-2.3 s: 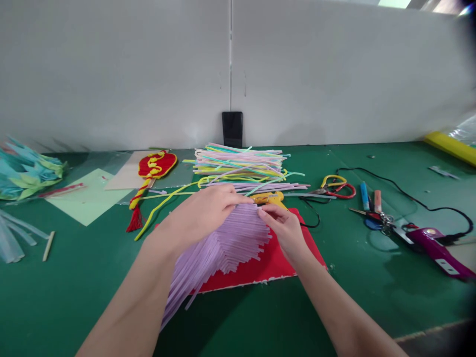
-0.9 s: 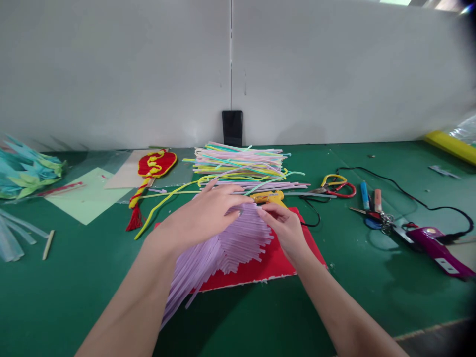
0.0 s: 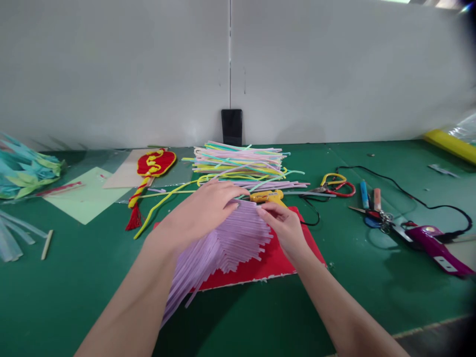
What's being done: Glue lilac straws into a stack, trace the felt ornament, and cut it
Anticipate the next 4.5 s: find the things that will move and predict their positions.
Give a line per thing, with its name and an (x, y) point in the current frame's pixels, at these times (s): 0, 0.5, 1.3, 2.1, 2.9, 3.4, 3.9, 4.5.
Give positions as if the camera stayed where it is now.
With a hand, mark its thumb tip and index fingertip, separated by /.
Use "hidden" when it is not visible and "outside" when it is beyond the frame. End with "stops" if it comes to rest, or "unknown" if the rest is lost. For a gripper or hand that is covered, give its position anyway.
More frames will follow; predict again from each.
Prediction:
left hand: (237, 201)/(251, 195) (238, 209)/(257, 203) (237, 210)/(257, 204) (237, 209)/(255, 197) (235, 207)/(247, 201) (247, 217)/(263, 200) (230, 214)/(240, 197) (247, 201)/(247, 206)

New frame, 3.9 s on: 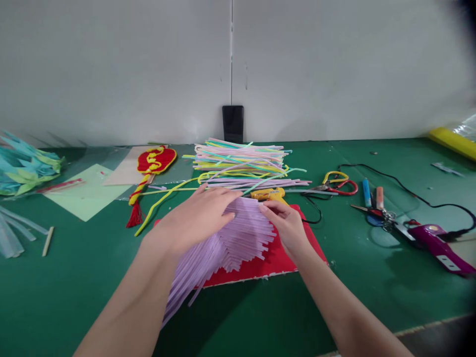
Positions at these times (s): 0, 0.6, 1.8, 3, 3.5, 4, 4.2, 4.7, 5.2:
lilac pipe-cleaner sheet: (225, 239) (225, 239) (224, 239) (211, 236) (211, 239) (214, 234) (217, 238) (223, 242) (223, 242)
yellow hot glue gun: (272, 194) (272, 194) (272, 194) (306, 184) (314, 199) (322, 203) stops
left hand: (232, 212)/(242, 194) (249, 198)/(249, 203) (222, 173)/(227, 158) (214, 206)/(225, 200) (214, 206)/(225, 201) (215, 203)/(226, 199) (228, 196)/(233, 197) (246, 196)/(249, 202) (246, 197)/(248, 205)
right hand: (260, 207)/(259, 206) (261, 207)/(259, 207) (261, 207)/(259, 207) (311, 196)/(315, 193) (323, 196)/(330, 194) (257, 207)/(250, 210) (253, 211)/(251, 215) (259, 210)/(255, 209) (259, 210)/(254, 210)

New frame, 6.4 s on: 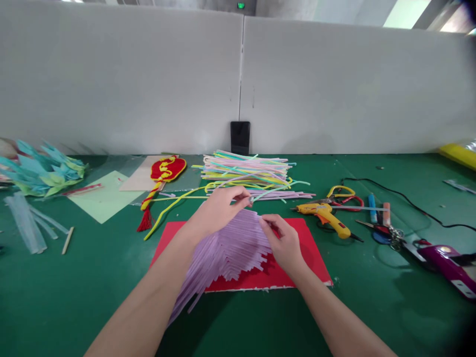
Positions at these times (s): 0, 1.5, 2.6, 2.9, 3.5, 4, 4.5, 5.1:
lilac pipe-cleaner sheet: (225, 250) (227, 247) (249, 250) stops
single lilac pipe cleaner: hidden hidden hidden hidden hidden (274, 143) (296, 124) (356, 191)
mint green pipe cleaner: (279, 186) (279, 186) (279, 186) (279, 186) (279, 186) (279, 186) (279, 186) (265, 198)
left hand: (250, 198)/(252, 204) (257, 201)/(253, 197) (227, 238)/(224, 237) (227, 239)/(225, 239) (227, 239)/(226, 239) (228, 239)/(225, 239) (228, 239)/(225, 239) (238, 222)/(238, 212)
right hand: (262, 222)/(258, 223) (267, 218)/(263, 218) (270, 201)/(266, 202) (251, 191)/(250, 191) (257, 182)/(255, 182) (272, 152)/(271, 150) (280, 140)/(282, 140) (321, 199)/(317, 206)

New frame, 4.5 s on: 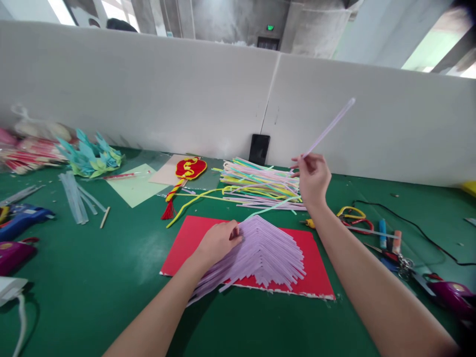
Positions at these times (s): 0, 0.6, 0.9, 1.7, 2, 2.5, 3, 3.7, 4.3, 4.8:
lilac pipe-cleaner sheet: (257, 252) (257, 252) (257, 252) (257, 252) (259, 251) (262, 229) (258, 232) (254, 235) stops
single lilac pipe cleaner: (316, 145) (371, 212) (372, 226) (377, 228) (379, 228) (373, 240) (422, 255) (425, 321) (277, 272) (263, 262)
mint green pipe cleaner: (273, 206) (277, 206) (281, 204) (286, 197) (287, 197) hidden hidden hidden hidden hidden
left hand: (240, 238)/(237, 237) (250, 225)/(250, 216) (253, 216)/(249, 215) (261, 203)/(258, 206) (266, 218)/(263, 218) (267, 203)/(266, 199) unknown
right hand: (300, 157)/(301, 157) (333, 214)/(328, 220) (334, 227)/(328, 234) (343, 227)/(334, 232) (343, 227)/(334, 233) (376, 233)/(363, 238) (382, 235)/(365, 234) (375, 273)/(364, 266) (279, 266)/(274, 262) (251, 261)/(253, 255)

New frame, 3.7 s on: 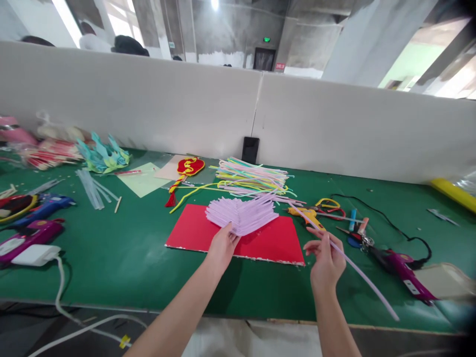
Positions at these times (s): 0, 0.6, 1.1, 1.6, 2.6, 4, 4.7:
red and yellow fan ornament with tassel: (190, 167) (190, 167) (190, 166) (189, 164) (260, 210) (322, 211) (327, 218)
single lilac pipe cleaner: (344, 255) (254, 235) (245, 230) (248, 223) (301, 227) stops
left hand: (232, 224)/(235, 218) (213, 216)/(217, 211) (184, 178)/(181, 174) (183, 169)/(179, 166) (246, 252)/(245, 243) (238, 225)/(247, 221) (234, 230)/(244, 223)
right hand: (325, 235)/(321, 234) (259, 238)/(257, 237) (239, 238)/(240, 233) (250, 232)/(250, 236) (249, 223)/(246, 232) (306, 224)/(303, 228) (317, 233)/(308, 239)

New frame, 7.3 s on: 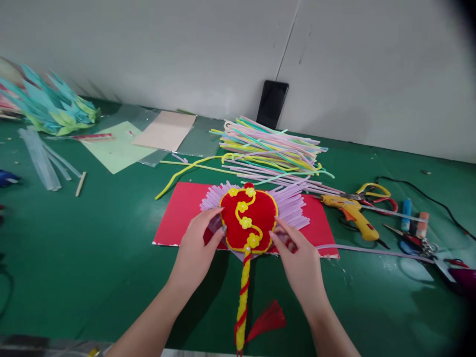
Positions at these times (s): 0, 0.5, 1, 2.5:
left hand: (219, 227)/(220, 211) (223, 221)/(223, 206) (242, 229)/(251, 203) (227, 246)/(241, 204)
right hand: (272, 232)/(274, 220) (281, 225)/(275, 215) (264, 222)/(260, 202) (266, 220)/(265, 199)

